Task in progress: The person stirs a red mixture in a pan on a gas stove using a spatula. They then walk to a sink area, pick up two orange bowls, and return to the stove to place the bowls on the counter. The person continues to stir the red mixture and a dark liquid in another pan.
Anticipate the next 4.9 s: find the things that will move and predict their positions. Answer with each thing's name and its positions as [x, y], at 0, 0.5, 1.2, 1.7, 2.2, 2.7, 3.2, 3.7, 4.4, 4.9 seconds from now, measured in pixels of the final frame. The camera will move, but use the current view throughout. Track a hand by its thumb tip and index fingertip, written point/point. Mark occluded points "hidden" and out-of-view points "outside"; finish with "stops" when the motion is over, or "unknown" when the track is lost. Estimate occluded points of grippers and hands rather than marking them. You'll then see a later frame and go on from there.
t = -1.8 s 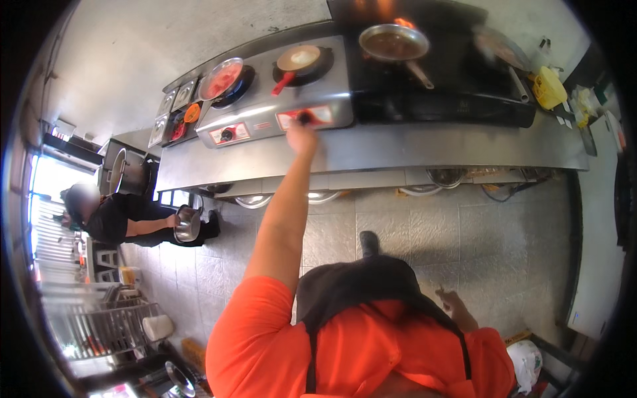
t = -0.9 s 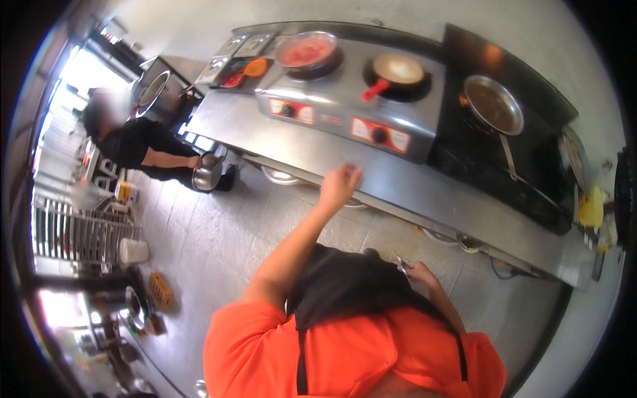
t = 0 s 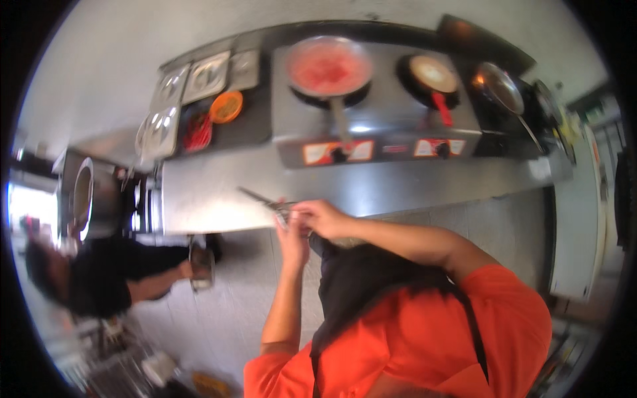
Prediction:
metal kitchen scissors: [274, 206] [223, 144] hidden hidden hidden hidden hidden hidden hidden [231, 134]
small steel pan of dark liquid: [501, 89] [501, 89] [501, 89] [499, 83] [504, 88] [502, 86] [496, 78] [490, 78] stops
blackened steel kettle: hidden hidden hidden hidden hidden hidden hidden hidden [263, 265] [295, 272]
left hand: [296, 215]/[289, 204] [224, 145]/[222, 140] [517, 114]/[516, 120] [511, 115]/[507, 112] [515, 122]/[513, 124] [518, 124]/[518, 125] [511, 124]/[510, 126] [521, 179]/[513, 183] [358, 319]/[351, 321] [233, 208]/[224, 208]
right hand: [296, 217]/[289, 216] [386, 245]/[382, 236] [455, 312]/[451, 312] [452, 313]/[451, 313] [467, 294]/[465, 294] [463, 294]/[462, 296] [464, 294]/[463, 295] [474, 296]/[472, 296] [425, 265]/[421, 256] [455, 285]/[457, 284]

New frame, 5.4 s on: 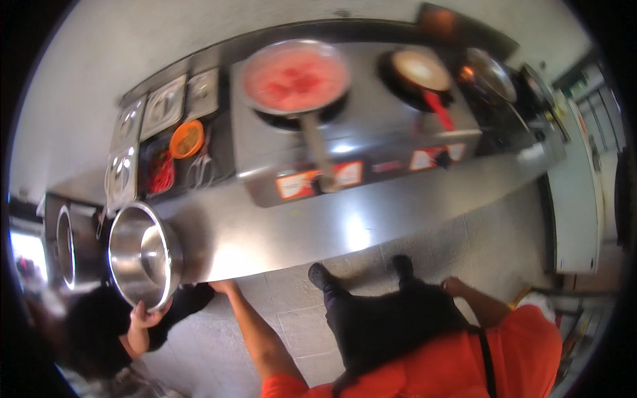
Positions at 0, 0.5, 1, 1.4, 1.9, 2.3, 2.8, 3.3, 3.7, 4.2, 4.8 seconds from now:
blackened steel kettle: [337, 328] [399, 331] [578, 129] [554, 75] [548, 67] [548, 65] [551, 67] [554, 61] [542, 73] [566, 131] [526, 282]
round steel kettle lid: hidden [330, 356] [547, 92] [521, 40] [515, 34] [516, 35] [520, 40] [521, 50] [518, 68] [514, 88] [497, 89]
left hand: [216, 263]/[211, 268] [361, 381]/[359, 393] [582, 70]/[570, 56] [544, 44]/[533, 32] [535, 48]/[528, 36] [536, 54]/[530, 43] [538, 60]/[534, 48] [539, 68]/[536, 57] [536, 52]/[526, 40] unknown
right hand: [438, 291]/[441, 289] [459, 230]/[460, 230] [476, 215]/[476, 217] [470, 229]/[469, 228] [474, 226]/[473, 228] [472, 227]/[472, 227] [474, 228]/[473, 228] [472, 228]/[471, 228] [496, 205]/[491, 205] [517, 76]/[513, 73] [493, 81]/[489, 80]

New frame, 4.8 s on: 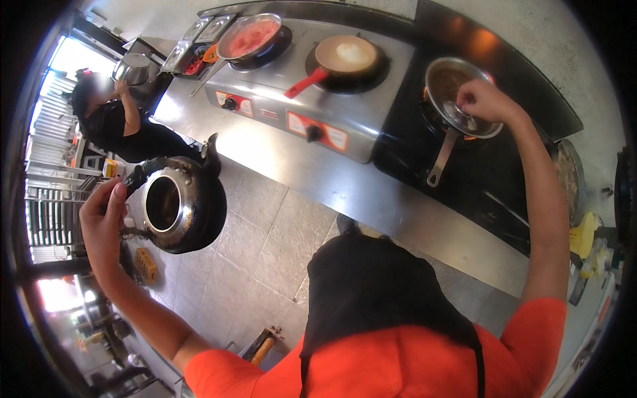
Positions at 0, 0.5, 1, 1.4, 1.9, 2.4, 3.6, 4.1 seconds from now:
blackened steel kettle: [182, 204] [187, 225] [206, 222] [310, 269] [253, 320] [193, 316] hidden hidden
round steel kettle lid: [462, 115] [468, 85] [481, 77] [460, 66] [251, 301] hidden hidden hidden
left hand: [120, 185]/[123, 182] [118, 203]/[123, 207] [145, 220]/[146, 213] [260, 274]/[259, 263] [218, 316]/[215, 311] [175, 311]/[175, 309] [216, 128]/[216, 125] [214, 182]/[220, 181]
right hand: [468, 108]/[465, 105] [472, 78]/[468, 77] [488, 74]/[483, 72] [467, 56]/[459, 52] [258, 302]/[251, 298] [209, 304]/[202, 302] [275, 278]/[280, 285] [265, 255]/[270, 258]

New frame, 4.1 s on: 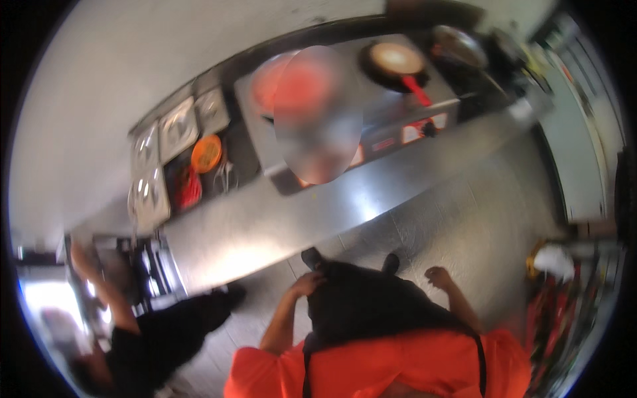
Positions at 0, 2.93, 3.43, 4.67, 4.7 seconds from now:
left hand: [326, 281]/[323, 277] [520, 41]/[516, 35] [557, 53]/[552, 50] [425, 231]/[414, 229] [418, 228]/[407, 224]
right hand: [424, 275]/[426, 275] [546, 201]/[545, 203] [548, 186]/[546, 187] [456, 73]/[450, 60] [450, 53]/[444, 42]

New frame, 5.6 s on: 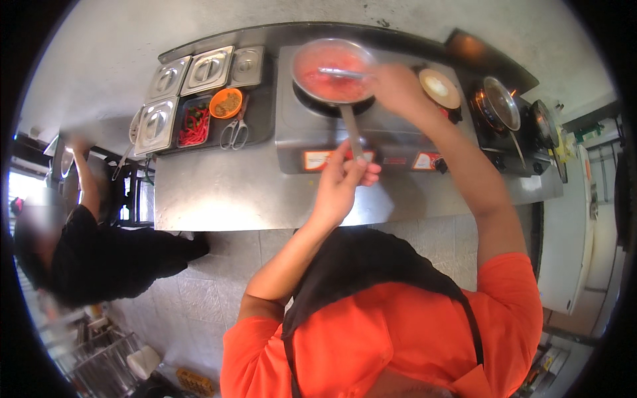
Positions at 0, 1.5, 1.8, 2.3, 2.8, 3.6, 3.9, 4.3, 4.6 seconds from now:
steel tongs: [346, 74] [385, 48] [373, 54] [376, 66] [370, 63] [358, 72] [372, 64] [373, 92] [366, 83]
left hand: [362, 160]/[349, 142] [363, 154]/[369, 152] [362, 154]/[368, 147] [361, 157]/[367, 151] [348, 156]/[355, 149] [351, 160]/[358, 151] [347, 159]/[356, 154] [349, 160]/[356, 154] [290, 164]/[284, 153]
right hand: [369, 81]/[372, 78] [411, 54]/[408, 46] [405, 60]/[404, 58] [398, 69]/[394, 60] [386, 66]/[386, 60] [383, 80]/[383, 74] [398, 86]/[396, 78] [394, 116]/[393, 100] [387, 126]/[389, 97]

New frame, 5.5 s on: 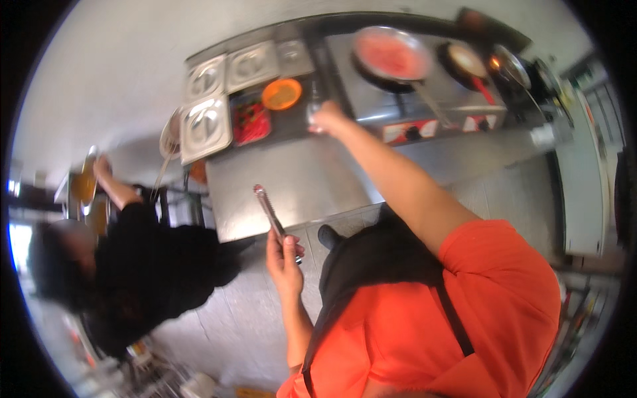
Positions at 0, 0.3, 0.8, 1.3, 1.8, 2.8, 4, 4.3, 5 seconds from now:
metal kitchen scissors: [315, 107] [381, 178] [502, 153] [469, 76] [423, 53] [439, 59] [451, 63] [451, 58] [427, 54]
steel tongs: [273, 219] [311, 78] [346, 38] [364, 20] [365, 32] [382, 40] [366, 39] [387, 49] [394, 38]
left hand: [290, 237]/[278, 223] [299, 106]/[287, 90] [336, 34]/[335, 34] [351, 16]/[349, 14] [348, 33]/[347, 27] [362, 30]/[367, 31] [352, 41]/[354, 33] [373, 41]/[374, 39] [373, 28]/[379, 29]
right hand: [310, 121]/[312, 121] [389, 183]/[375, 197] [501, 180]/[497, 160] [472, 96]/[476, 86] [429, 61]/[436, 61] [449, 76]/[453, 64] [456, 75]/[461, 63] [458, 77]/[464, 64] [439, 59]/[439, 56]

